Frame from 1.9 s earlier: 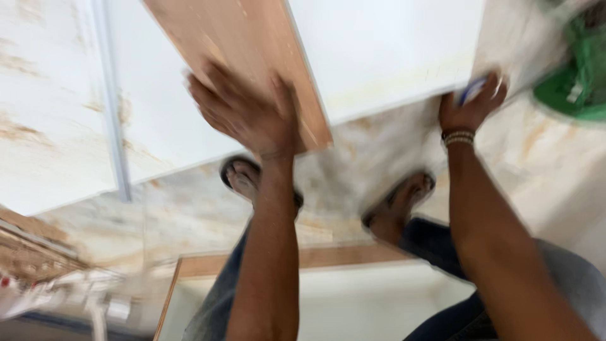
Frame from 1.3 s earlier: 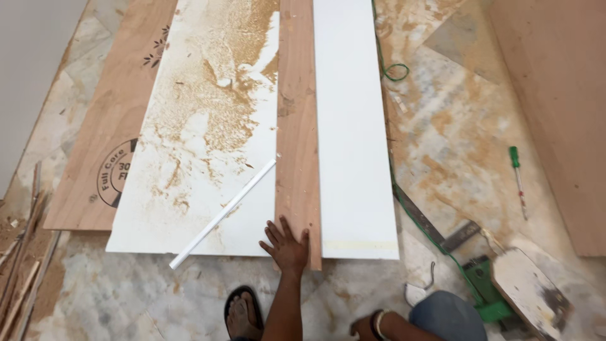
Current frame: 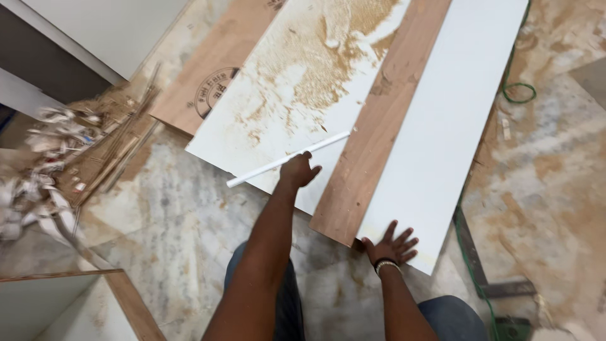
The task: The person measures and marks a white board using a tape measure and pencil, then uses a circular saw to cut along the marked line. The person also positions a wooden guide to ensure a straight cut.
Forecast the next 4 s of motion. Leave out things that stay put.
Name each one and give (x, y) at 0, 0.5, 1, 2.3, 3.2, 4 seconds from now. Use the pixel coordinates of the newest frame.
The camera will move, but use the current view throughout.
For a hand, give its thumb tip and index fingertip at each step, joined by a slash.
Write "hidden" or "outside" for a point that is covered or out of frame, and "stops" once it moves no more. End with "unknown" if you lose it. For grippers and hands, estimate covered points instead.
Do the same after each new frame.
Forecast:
long wooden guide plank: (386, 109) (386, 109) (394, 87) (402, 95) (405, 107) (420, 115)
left hand: (320, 171)/(307, 159) (373, 196)/(333, 161) (374, 195)/(334, 160) (364, 164)/(364, 182) (383, 183)/(370, 178) (388, 204)/(379, 192)
right hand: (363, 239)/(396, 221) (363, 240)/(401, 215) (366, 241)/(396, 225) (348, 238)/(362, 243) (390, 230)/(384, 241) (413, 239)/(406, 242)

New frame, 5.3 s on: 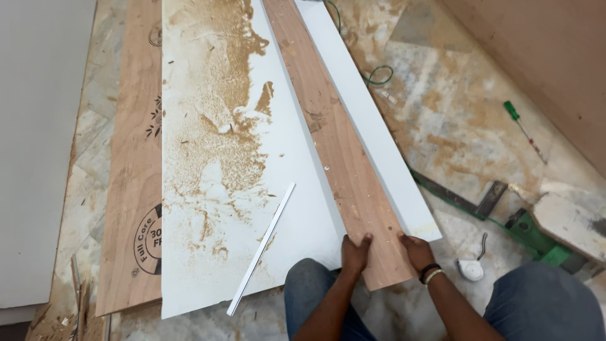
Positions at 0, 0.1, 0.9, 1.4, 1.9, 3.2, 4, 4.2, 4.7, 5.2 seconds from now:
long wooden guide plank: (327, 123) (326, 117) (334, 121) (331, 117) (338, 117) (361, 163) (369, 167) stops
left hand: (370, 233)/(356, 233) (362, 220)/(352, 223) (355, 214)/(352, 220) (353, 221)/(353, 230) (362, 215)/(356, 222) (372, 220)/(361, 228) (390, 236)/(353, 216) (390, 239)/(355, 214) (385, 242)/(357, 215) (385, 242)/(356, 215)
right hand: (398, 230)/(396, 237) (391, 222)/(390, 227) (394, 230)/(394, 237) (385, 219)/(385, 224) (392, 216)/(389, 220) (407, 242)/(403, 249) (412, 244)/(412, 260) (419, 238)/(415, 250) stops

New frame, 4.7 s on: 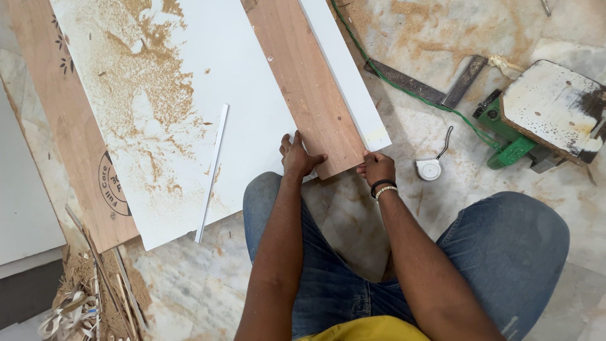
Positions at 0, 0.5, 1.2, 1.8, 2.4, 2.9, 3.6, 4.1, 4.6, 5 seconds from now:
long wooden guide plank: (301, 76) (302, 74) (299, 69) (279, 15) (277, 18) (277, 28) (281, 29) (281, 29) (301, 69) (304, 83)
left hand: (327, 159)/(296, 133) (327, 159)/(295, 134) (327, 160)/(294, 133) (328, 158)/(295, 136) (305, 136)/(276, 106) (308, 130)/(279, 101) (308, 127)/(279, 99) (307, 129)/(280, 100) (307, 122)/(279, 95) (311, 134)/(282, 100)

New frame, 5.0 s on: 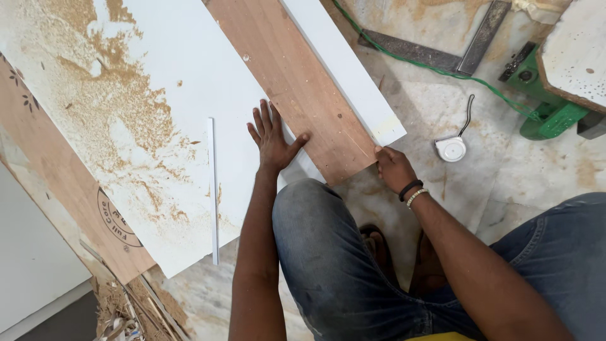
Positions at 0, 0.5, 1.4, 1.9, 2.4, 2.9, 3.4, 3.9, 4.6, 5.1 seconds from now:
long wooden guide plank: (292, 81) (291, 76) (289, 70) (286, 63) (254, 21) (252, 20) (253, 19) (262, 34) (268, 36) (240, 6)
left hand: (311, 138)/(270, 104) (313, 139)/(270, 104) (313, 141)/(271, 104) (312, 141)/(269, 106) (312, 137)/(269, 104) (311, 137)/(269, 105) (311, 138)/(271, 106) (311, 136)/(270, 104) (311, 137)/(269, 105) (292, 77)/(258, 78)
right hand: (375, 147)/(376, 165) (376, 148)/(372, 163) (377, 148)/(376, 165) (377, 151)/(381, 168) (374, 149)/(371, 160) (376, 149)/(371, 161) (376, 150)/(371, 161) (377, 151)/(372, 165) (375, 149)/(373, 167) (409, 61)/(413, 62)

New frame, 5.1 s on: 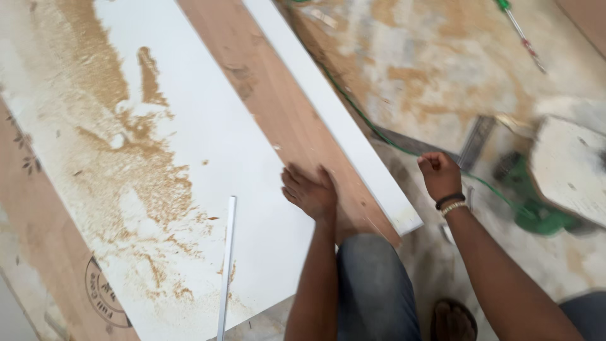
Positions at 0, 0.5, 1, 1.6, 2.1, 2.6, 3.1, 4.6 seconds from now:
long wooden guide plank: (276, 104) (269, 92) stops
green circular saw: (557, 175) (557, 175) (557, 175) (557, 175) (557, 175) (580, 171) hidden (458, 245)
green power cord: (388, 142) (374, 118) (324, 197) (351, 244) (265, 244) (285, 236) (330, 276) (329, 270)
left hand: (321, 167)/(288, 166) (319, 167)/(286, 165) (306, 174)/(286, 168) (302, 169)/(312, 162) (203, 283)/(205, 271) (397, 255)/(383, 237) outside outside
right hand: (421, 158)/(423, 158) (386, 118)/(388, 116) (445, 257)/(445, 257) (434, 297)/(429, 284) (511, 229)/(497, 233) (577, 197)/(565, 195) unknown

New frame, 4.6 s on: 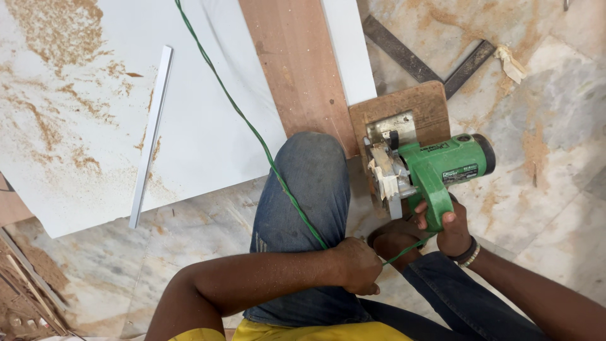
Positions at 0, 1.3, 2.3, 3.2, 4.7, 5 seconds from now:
green circular saw: (421, 159) (420, 143) (416, 130) (413, 111) (417, 81) (419, 77)
green power cord: (273, 166) (265, 150) (252, 99) stops
left hand: (375, 294)/(355, 279) (385, 243)/(372, 237) (299, 21)/outside (302, 25)/outside stops
right hand: (453, 213)/(420, 209) (447, 191)/(415, 189) (439, 183)/(411, 186) (437, 162)/(406, 168) (439, 124)/(403, 136) (438, 119)/(402, 132)

